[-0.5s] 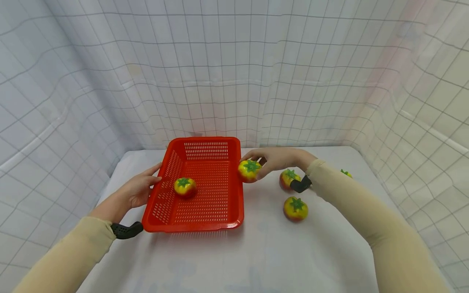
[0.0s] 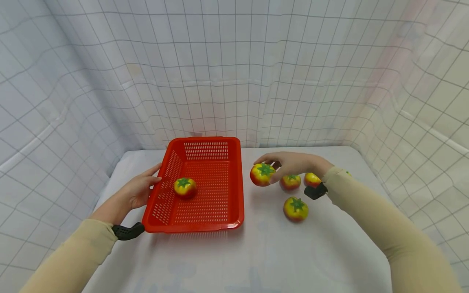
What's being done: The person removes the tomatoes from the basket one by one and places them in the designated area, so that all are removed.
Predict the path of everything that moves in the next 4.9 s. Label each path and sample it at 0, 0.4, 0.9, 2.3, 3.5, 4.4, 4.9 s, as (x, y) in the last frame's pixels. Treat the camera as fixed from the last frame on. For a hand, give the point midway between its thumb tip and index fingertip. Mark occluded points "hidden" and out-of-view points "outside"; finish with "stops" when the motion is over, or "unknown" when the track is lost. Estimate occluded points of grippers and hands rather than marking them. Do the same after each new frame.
red and yellow tomato: (262, 174) (275, 177) (293, 182) (325, 201) (326, 207) stops
right hand: (255, 174) (268, 177) (287, 182) (319, 201) stops

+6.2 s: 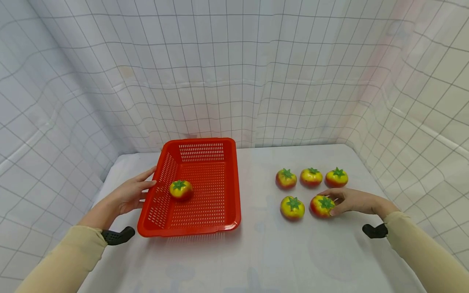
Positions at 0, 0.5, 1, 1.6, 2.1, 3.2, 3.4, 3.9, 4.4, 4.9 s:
right hand: (317, 204) (327, 201) (323, 182) (281, 169) (244, 163) (183, 168) (178, 171) (171, 173) (176, 182) (173, 187)

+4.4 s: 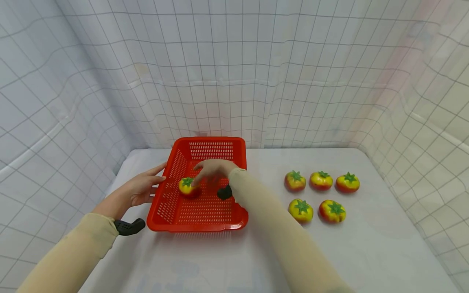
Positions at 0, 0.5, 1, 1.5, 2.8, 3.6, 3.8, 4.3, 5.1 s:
red and yellow tomato: (190, 187) (190, 187) (189, 186) (189, 186) (200, 175) (218, 165) (224, 164) (241, 168) (279, 174)
right hand: (186, 178) (183, 184) (181, 187) (181, 187) (191, 176) (210, 166) (216, 165) (233, 169) (271, 175)

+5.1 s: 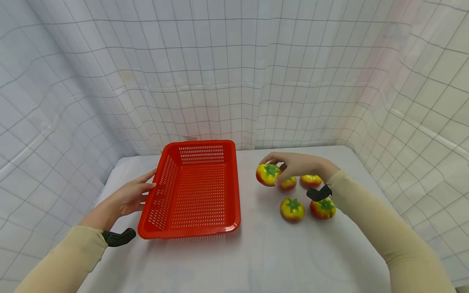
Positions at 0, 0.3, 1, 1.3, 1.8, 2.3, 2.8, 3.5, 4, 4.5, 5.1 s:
red and yellow tomato: (268, 174) (280, 175) (307, 178) (319, 180) (333, 185) (341, 189) (346, 195) (349, 201) stops
right hand: (261, 175) (273, 176) (299, 179) (311, 180) (324, 184) (334, 189) (339, 194) (341, 200) stops

